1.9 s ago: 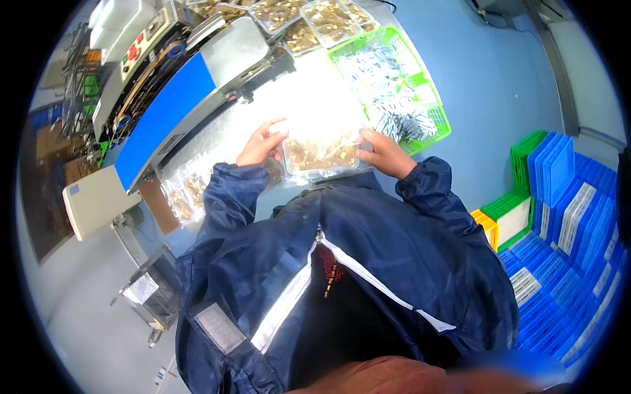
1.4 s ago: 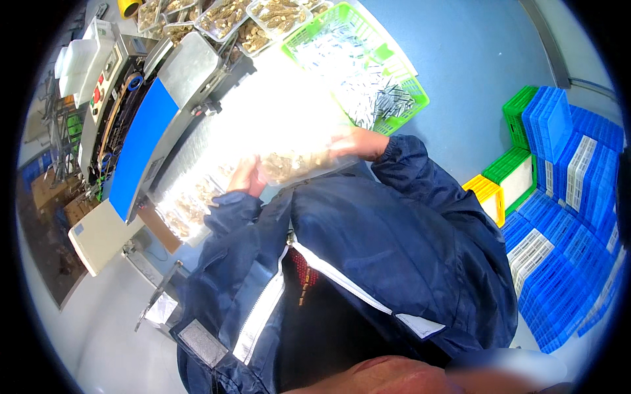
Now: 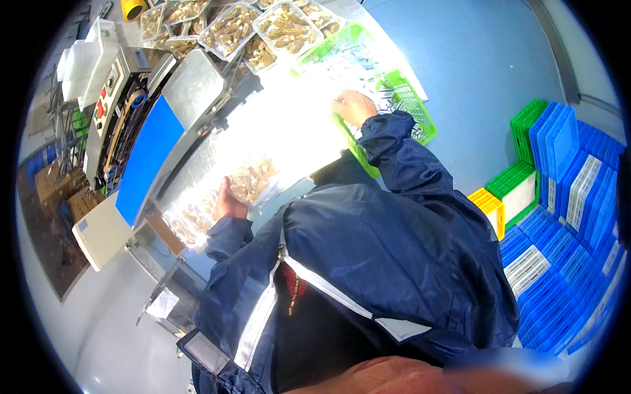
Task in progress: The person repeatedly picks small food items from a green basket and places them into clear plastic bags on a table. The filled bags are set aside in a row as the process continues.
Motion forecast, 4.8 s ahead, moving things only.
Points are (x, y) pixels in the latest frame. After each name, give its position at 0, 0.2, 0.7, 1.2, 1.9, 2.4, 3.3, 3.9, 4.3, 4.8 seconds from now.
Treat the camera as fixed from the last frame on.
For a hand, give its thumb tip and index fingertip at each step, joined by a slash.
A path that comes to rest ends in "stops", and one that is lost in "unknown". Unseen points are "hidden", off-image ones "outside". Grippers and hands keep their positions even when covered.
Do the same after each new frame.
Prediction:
bagged clear tray of dried food: (251, 179) (253, 179) (251, 185) (252, 205) (192, 224) (183, 228) stops
clear tray of dried food: (288, 30) (288, 30) (288, 30) (288, 30) (288, 30) (288, 30) (288, 30) (288, 37) (285, 176) (302, 162)
clear plastic bag: hidden hidden hidden hidden hidden hidden (235, 149) (234, 156) (247, 153) (278, 142)
small white sachet: hidden (335, 108) (290, 132) (240, 201) hidden hidden hidden hidden hidden hidden
left hand: (224, 180)/(233, 172) (226, 179)/(236, 169) (221, 188)/(232, 174) (221, 217)/(229, 200) (191, 240)/(196, 233) (185, 226)/(177, 232) (236, 171)/(232, 163) (240, 165)/(234, 162) (249, 159)/(245, 159) (280, 169)/(276, 166)
right hand: (336, 104)/(338, 101) (332, 108)/(334, 106) (288, 138)/(290, 135) (245, 201)/(229, 197) (294, 109)/(284, 91) (274, 97)/(285, 92) (276, 112)/(272, 103) (334, 40)/(337, 26) (318, 166)/(312, 169) (324, 152)/(330, 145)

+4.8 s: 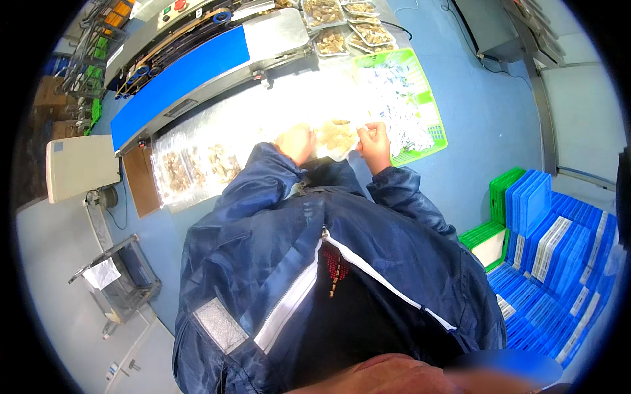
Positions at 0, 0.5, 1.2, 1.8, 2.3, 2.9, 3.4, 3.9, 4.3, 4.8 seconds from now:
clear tray of dried food: (333, 138) (327, 118) (307, 135) (299, 134) (282, 137) (277, 146) (202, 164) (201, 154) stops
clear plastic bag: (315, 116) (323, 111) (311, 131) (303, 132) (285, 133) (282, 142) (202, 158) (201, 150) stops
clear plastic bag: hidden hidden hidden hidden hidden hidden hidden hidden (319, 112) (270, 95)
small white sachet: hidden hidden hidden (385, 80) (378, 67) (295, 112) hidden hidden hidden hidden
left hand: (310, 139)/(306, 135) (341, 132)/(340, 128) (285, 109)/(290, 105) (273, 121)/(284, 120) (253, 130)/(265, 126) (246, 157)/(256, 148) (201, 182)/(205, 177) (210, 173)/(190, 178) (317, 107)/(316, 93) (276, 125)/(273, 122)
right hand: (360, 131)/(365, 129) (355, 126)/(352, 126) (384, 108)/(376, 112) (376, 86)/(380, 83) (373, 68)/(372, 65) (301, 122)/(292, 106) (334, 105)/(325, 82) (342, 70)/(345, 70) (307, 85)/(323, 93) (297, 100)/(297, 104)

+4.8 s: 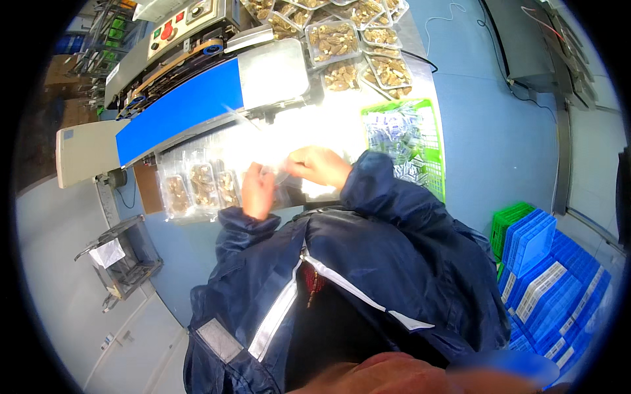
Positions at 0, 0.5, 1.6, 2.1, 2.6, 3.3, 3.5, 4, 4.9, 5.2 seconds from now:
clear tray of dried food: (332, 42) (330, 41) (299, 196) (292, 196) (279, 172) (308, 161) (306, 180) (295, 170) (277, 184) (275, 201)
clear plastic bag: (264, 148) (241, 170) (260, 178) (284, 172) (282, 163) (307, 157) (304, 175) (299, 166) (281, 179) (279, 195)
small white sachet: hidden hidden hidden hidden hidden hidden hidden (386, 173) (399, 140) (316, 165)
left hand: (271, 175)/(269, 169) (238, 186)/(234, 183) (259, 189)/(253, 184) (278, 190)/(275, 187) (317, 205)/(318, 201) (292, 171)/(286, 151) (284, 161)/(273, 141) (268, 161)/(277, 156) (250, 175)/(259, 167) (244, 190)/(256, 178)
right hand: (287, 168)/(289, 167) (329, 56)/(329, 59) (326, 188)/(323, 189) (318, 178)/(319, 174) (322, 180)/(318, 177) (324, 177)/(324, 166) (336, 188)/(329, 188) (382, 179)/(388, 176) (391, 138)/(392, 138) (315, 171)/(315, 164)

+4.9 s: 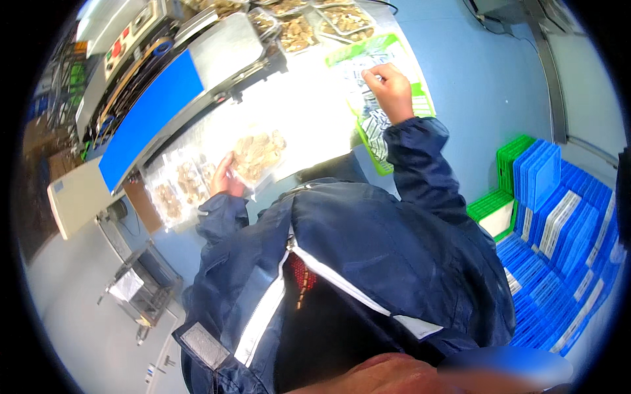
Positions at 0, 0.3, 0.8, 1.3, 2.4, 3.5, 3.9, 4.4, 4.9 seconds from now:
clear tray of dried food: (258, 157) (262, 170) (257, 184) (229, 175) (218, 168) stops
clear tray of dried food: hidden hidden hidden hidden hidden outside (256, 35) (312, 146) (303, 152)
clear plastic bag: (262, 151) (265, 164) (259, 179) (227, 168) (216, 163) stops
clear plastic bag: hidden hidden hidden hidden (289, 152) (234, 156) (245, 147) (268, 141) (277, 135)
small white sachet: (373, 78) (286, 117) (239, 178) hidden hidden hidden hidden hidden hidden
left hand: (229, 155)/(238, 146) (226, 171)/(237, 157) (221, 199)/(235, 177) (221, 197)/(222, 191) (267, 131)/(273, 132) (238, 181)/(235, 178) (245, 159)/(243, 156) (267, 155)/(261, 146) (278, 155)/(276, 150)
right hand: (363, 77)/(365, 78) (285, 123)/(285, 117) (244, 177)/(235, 165) (305, 102)/(301, 77) (282, 129)/(293, 136) outside (309, 20)/(306, 28) (345, 149)/(339, 147) (325, 156)/(326, 155)

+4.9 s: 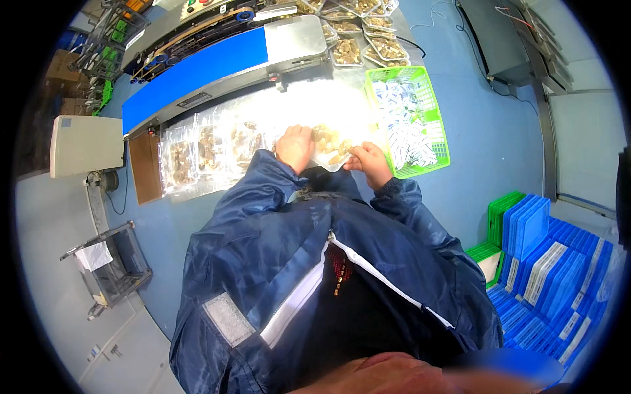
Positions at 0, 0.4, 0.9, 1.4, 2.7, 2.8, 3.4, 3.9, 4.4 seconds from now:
clear tray of dried food: (331, 145) (326, 140) (333, 135) (343, 130) (301, 142) (300, 141) (279, 153) (289, 162) (192, 159)
clear plastic bag: (314, 123) (316, 123) (324, 116) (336, 118) (304, 141) (302, 141) (282, 150) (291, 159) (192, 154)
small white sachet: hidden hidden hidden hidden (394, 135) (392, 135) (397, 111) (312, 127) hidden
left hand: (310, 141)/(308, 136) (310, 135)/(298, 123) (312, 123)/(313, 115) (341, 128)/(342, 127) (279, 120)/(283, 121) (277, 122)/(281, 123) (257, 140)/(262, 138) (254, 164)/(269, 153) (183, 177)/(188, 167)
right hand: (349, 154)/(350, 155) (347, 144)/(348, 146) (353, 138)/(354, 142) (359, 136)/(360, 139) (389, 139)/(396, 137) (391, 137)/(395, 133) (387, 110)/(392, 107) (320, 132)/(312, 118) (341, 97)/(347, 86)

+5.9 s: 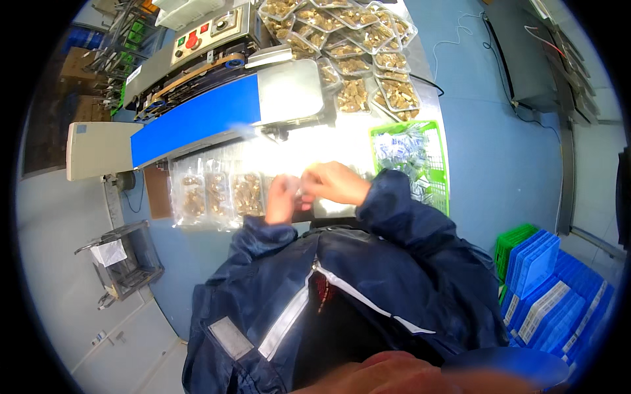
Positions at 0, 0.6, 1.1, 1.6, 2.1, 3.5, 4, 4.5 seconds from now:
clear tray of dried food: (319, 21) (305, 20) (312, 219) (335, 216) (330, 209) (312, 199) (307, 203) (294, 213)
clear plastic bag: (276, 163) (263, 186) (293, 168) (320, 181) (327, 184) (309, 196) (305, 200) (295, 206)
left hand: (297, 185)/(296, 181) (266, 205)/(261, 205) (286, 184)/(285, 176) (310, 201)/(310, 188) (328, 202)/(332, 192) (285, 187)/(288, 185) (283, 188)/(286, 186) (269, 197)/(274, 192)
right hand: (308, 186)/(307, 179) (299, 39)/(304, 32) (363, 192)/(362, 194) (363, 216)/(364, 218) (349, 205)/(351, 209) (394, 173)/(402, 174) (402, 203)/(404, 200) (394, 205)/(400, 200)

